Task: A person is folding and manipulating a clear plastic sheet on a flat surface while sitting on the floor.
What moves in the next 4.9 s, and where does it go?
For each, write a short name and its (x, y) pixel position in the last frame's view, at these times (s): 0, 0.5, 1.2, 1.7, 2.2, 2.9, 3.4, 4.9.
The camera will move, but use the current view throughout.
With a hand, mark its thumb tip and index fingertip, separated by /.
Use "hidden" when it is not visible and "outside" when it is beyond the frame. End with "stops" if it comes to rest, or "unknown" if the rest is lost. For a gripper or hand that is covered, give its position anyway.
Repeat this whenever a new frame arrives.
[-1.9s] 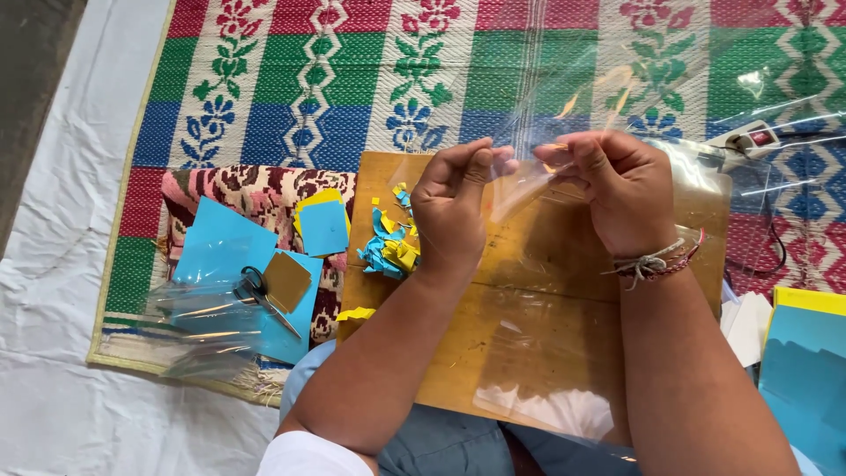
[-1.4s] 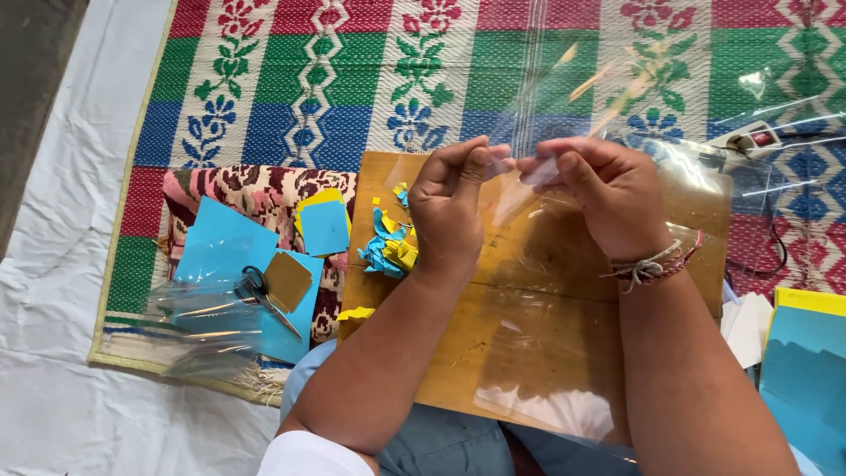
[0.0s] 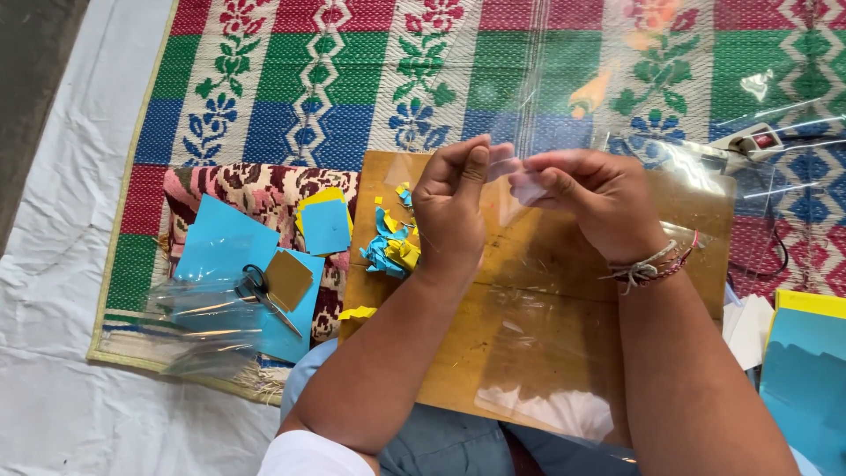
clear plastic sheet: (575, 95) (554, 94) (562, 99) (578, 121) (579, 121) (575, 119) (588, 108) (590, 96)
left hand: (476, 154)/(482, 141) (481, 154)/(486, 142) (480, 154)/(487, 143) (492, 160)/(497, 151) (497, 162)/(500, 151) (494, 161)/(497, 150) (490, 159)/(492, 145) (482, 153)/(489, 142)
right hand: (550, 169)/(537, 158) (535, 187)/(525, 170) (522, 218)/(515, 178) (627, 125)/(618, 131) (652, 117)/(637, 115) (646, 121)/(628, 118) (614, 135)/(593, 130) (544, 167)/(547, 160)

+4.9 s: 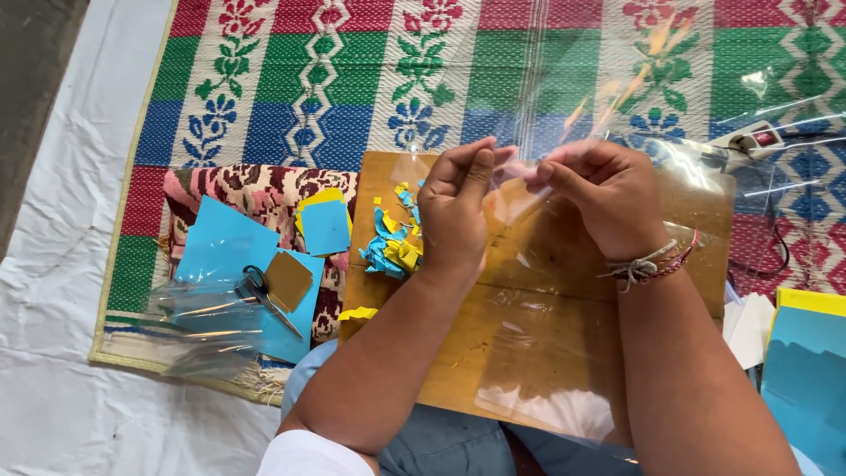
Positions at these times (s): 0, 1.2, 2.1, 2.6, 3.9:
clear plastic sheet: (588, 95) (546, 93) (541, 93) (538, 89) (489, 82)
left hand: (480, 153)/(488, 142) (473, 151)/(478, 136) (478, 152)/(477, 135) (482, 156)/(476, 130) (482, 179)/(429, 116)
right hand: (543, 167)/(545, 159) (522, 197)/(519, 190) (537, 193)/(528, 148) (647, 121)/(563, 103) (618, 122)/(609, 101)

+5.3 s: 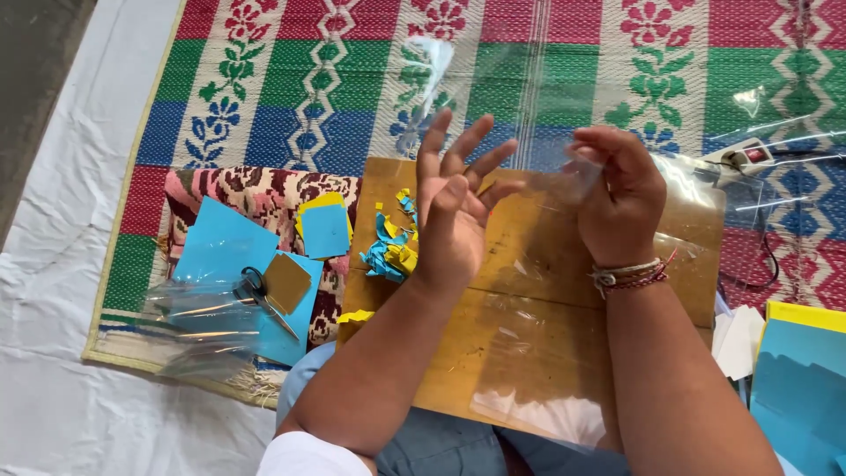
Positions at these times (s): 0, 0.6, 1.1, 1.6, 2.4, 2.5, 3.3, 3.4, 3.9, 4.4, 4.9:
clear plastic sheet: (529, 112) (558, 153) (542, 148) (529, 129) (535, 137) (535, 136) (534, 137) (534, 137) (560, 161) (560, 164) (564, 153)
left hand: (461, 180)/(445, 112) (544, 198)/(434, 118) (542, 196)/(451, 115) (531, 191)/(453, 112) (532, 191)/(518, 133) (533, 191)/(519, 132) (537, 193)/(545, 146) (537, 192)/(545, 147) (548, 204)/(537, 152) (535, 186)/(520, 143) (526, 188)/(449, 125)
right hand: (586, 150)/(580, 130) (543, 169)/(540, 156) (544, 182)/(530, 163) (540, 187)/(542, 170) (544, 182)/(537, 171) (544, 183)/(537, 170) (542, 174)/(544, 170) (542, 175)/(544, 169) (565, 158)/(563, 156) (553, 154)/(548, 155) (543, 165)/(533, 164)

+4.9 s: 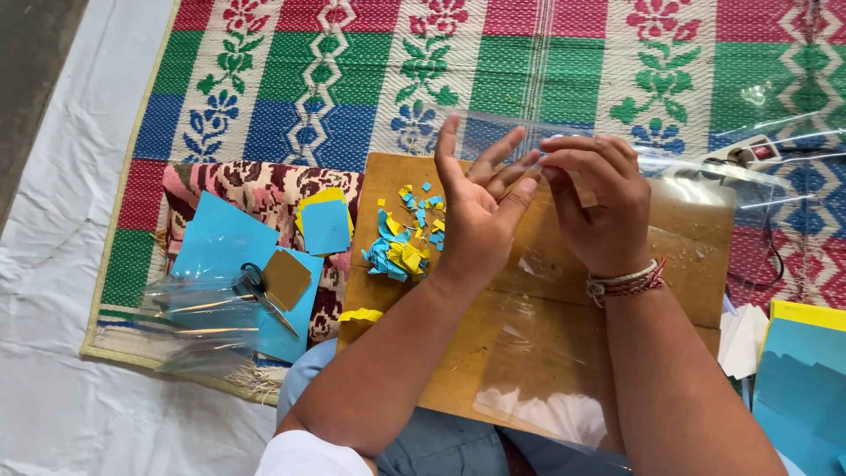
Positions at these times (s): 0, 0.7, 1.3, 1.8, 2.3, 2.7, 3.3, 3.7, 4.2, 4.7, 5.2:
clear plastic sheet: (568, 148) (554, 135) (549, 136) (549, 140) (552, 143) (556, 143) (552, 147) (561, 152) (558, 162) (550, 162) (547, 165)
left hand: (529, 184)/(451, 119) (531, 181)/(496, 114) (537, 188)/(507, 116) (533, 194)/(515, 118) (517, 216)/(511, 124) (523, 216)/(512, 125) (501, 184)/(485, 121) (547, 206)/(562, 186) (539, 179)/(533, 145) (527, 179)/(529, 159) (513, 183)/(525, 158)
right hand: (547, 160)/(537, 159) (543, 171)/(536, 172) (533, 184)/(528, 185) (527, 184)/(527, 184) (528, 188)/(529, 185) (530, 186)/(536, 177) (520, 196)/(518, 170) (595, 157)/(560, 139) (582, 151)/(561, 159) (543, 172)/(554, 162) (537, 160)/(550, 169)

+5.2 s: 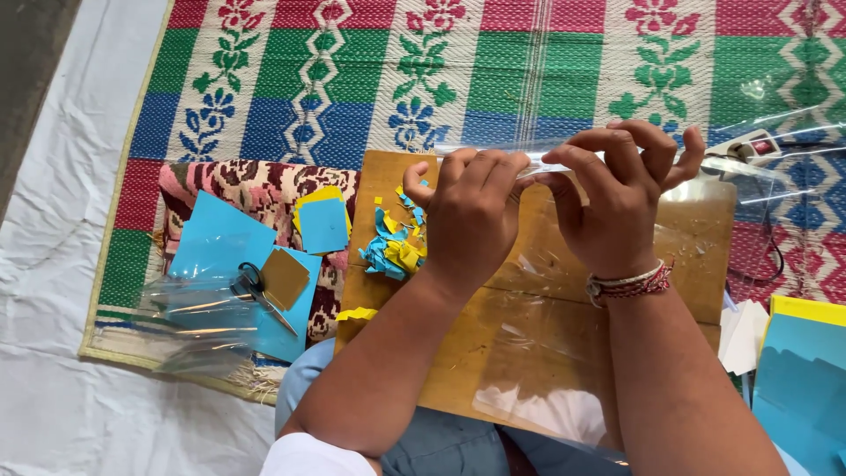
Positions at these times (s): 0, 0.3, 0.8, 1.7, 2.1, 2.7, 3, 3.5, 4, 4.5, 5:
clear plastic sheet: (545, 161) (544, 161) (544, 160) (546, 155) (543, 160) (562, 154) (571, 133) (602, 114) (675, 131) (730, 197) (711, 317)
left hand: (511, 179)/(523, 154) (532, 175)/(531, 142) (523, 172)/(527, 160) (529, 174)/(526, 150) (519, 177)/(525, 165) (533, 179)/(529, 172) (539, 179)/(530, 178) (592, 230)/(583, 210) (607, 270)/(608, 188) (602, 245)/(580, 182) (593, 207)/(610, 151)
right hand: (534, 157)/(548, 165) (533, 159)/(548, 165) (531, 161)/(548, 165) (538, 156)/(544, 164) (541, 158)/(544, 168) (575, 159)/(571, 145) (574, 139)/(685, 96) (625, 163)/(636, 96) (742, 178)/(772, 100) outside (785, 396)/(828, 350)

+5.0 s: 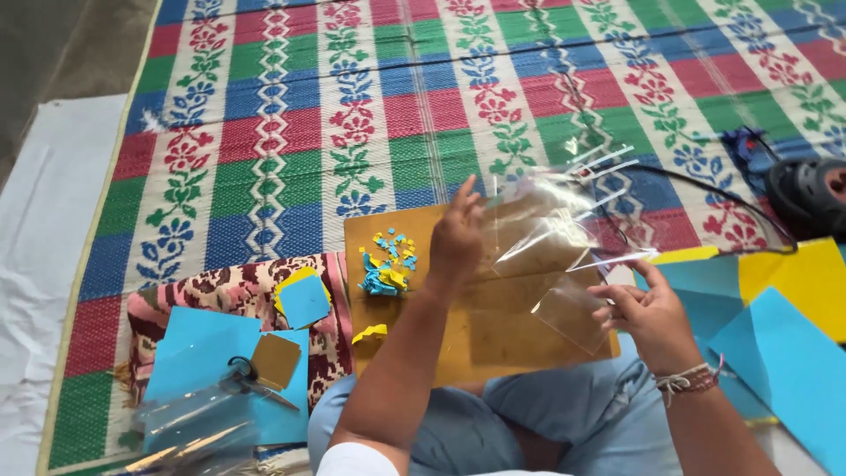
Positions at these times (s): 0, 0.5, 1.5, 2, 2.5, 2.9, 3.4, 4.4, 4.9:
clear plastic sheet: (562, 258) (554, 263) (554, 274) (551, 265) (557, 271) (566, 315) (577, 368) (569, 374) (559, 365)
left hand: (474, 212)/(472, 178) (486, 262)/(470, 234) (545, 240)/(562, 218) (581, 240)/(603, 219) (572, 257)/(603, 237) (570, 295)/(591, 274) (554, 362)/(569, 330) (553, 382)/(572, 353) (538, 365)/(559, 346)
right hand: (616, 289)/(624, 260) (652, 295)/(640, 285) (598, 227)/(595, 199) (629, 230)/(632, 209) (623, 250)/(622, 224) (627, 279)/(624, 269) (618, 349)/(620, 347) (608, 373)/(609, 377) (594, 365)/(595, 362)

